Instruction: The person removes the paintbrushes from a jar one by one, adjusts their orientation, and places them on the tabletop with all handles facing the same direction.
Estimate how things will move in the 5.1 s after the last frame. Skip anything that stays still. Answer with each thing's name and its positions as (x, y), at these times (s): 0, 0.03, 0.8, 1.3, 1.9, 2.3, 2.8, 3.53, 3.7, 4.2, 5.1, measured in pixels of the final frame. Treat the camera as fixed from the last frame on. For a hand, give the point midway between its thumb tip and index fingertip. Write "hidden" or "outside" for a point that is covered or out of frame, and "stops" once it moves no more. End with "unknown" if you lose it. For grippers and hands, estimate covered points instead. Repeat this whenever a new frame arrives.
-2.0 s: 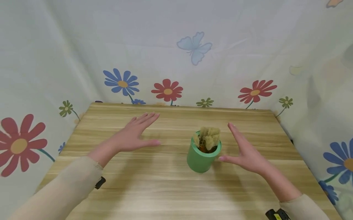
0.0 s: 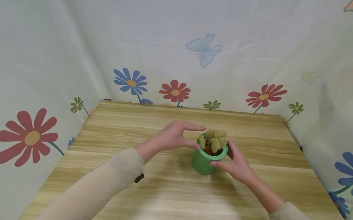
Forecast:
orange-handled paintbrush: (202, 142) (202, 142) (202, 142) (204, 144) (204, 141) (202, 140) (200, 128) (167, 119) (157, 124) (134, 137) (121, 150)
left hand: (199, 138) (199, 138) (200, 140) (199, 141) (200, 136) (199, 128) (191, 112) (156, 103) (148, 108) (130, 119) (120, 129)

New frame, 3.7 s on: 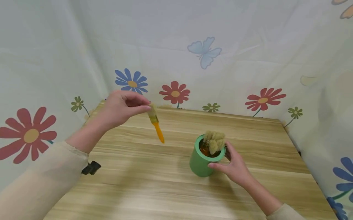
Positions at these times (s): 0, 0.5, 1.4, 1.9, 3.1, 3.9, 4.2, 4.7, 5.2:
orange-handled paintbrush: (157, 125) (133, 137) (118, 150) (118, 150) (123, 148) (119, 149) stops
left hand: (148, 108) (130, 120) (120, 129) (122, 129) (128, 130) (126, 123) (132, 118) (154, 118) (175, 122)

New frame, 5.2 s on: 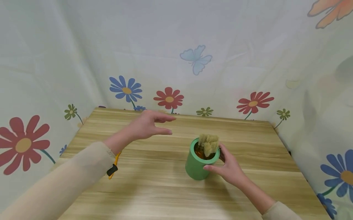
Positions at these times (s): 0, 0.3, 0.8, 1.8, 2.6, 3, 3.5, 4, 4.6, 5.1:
orange-handled paintbrush: hidden hidden hidden hidden (207, 152) (208, 153) (205, 147) (202, 146) (194, 136) (186, 121)
left hand: (171, 126) (181, 132) (192, 138) (198, 145) (203, 150) (203, 150) (199, 143) (197, 134) (187, 120) (175, 104)

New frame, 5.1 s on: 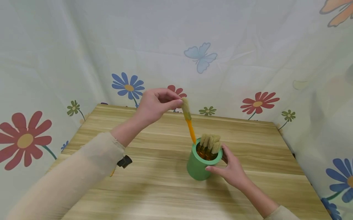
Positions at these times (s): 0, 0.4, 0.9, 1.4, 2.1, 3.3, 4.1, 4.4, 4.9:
orange-handled paintbrush: (189, 121) (170, 132) hidden (138, 156) (132, 156) (133, 155) (128, 157) stops
left hand: (178, 103) (165, 108) (150, 118) (141, 126) (135, 131) (136, 135) (136, 127) (145, 123) (165, 127)

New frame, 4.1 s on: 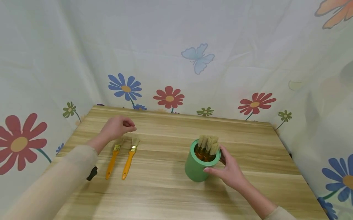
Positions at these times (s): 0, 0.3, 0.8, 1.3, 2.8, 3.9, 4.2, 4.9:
left hand: (133, 128) (142, 125) (163, 129) (180, 131) (204, 148) (211, 147) (212, 148) (210, 143)

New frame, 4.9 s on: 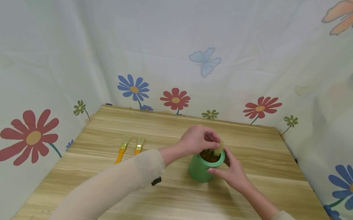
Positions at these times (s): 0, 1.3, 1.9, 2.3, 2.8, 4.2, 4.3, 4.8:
orange-handled paintbrush: (218, 150) (202, 136) (187, 130) (173, 138) (159, 151) (152, 155) stops
left hand: (215, 144) (197, 118) (180, 110) (169, 117) (157, 129) (152, 136) stops

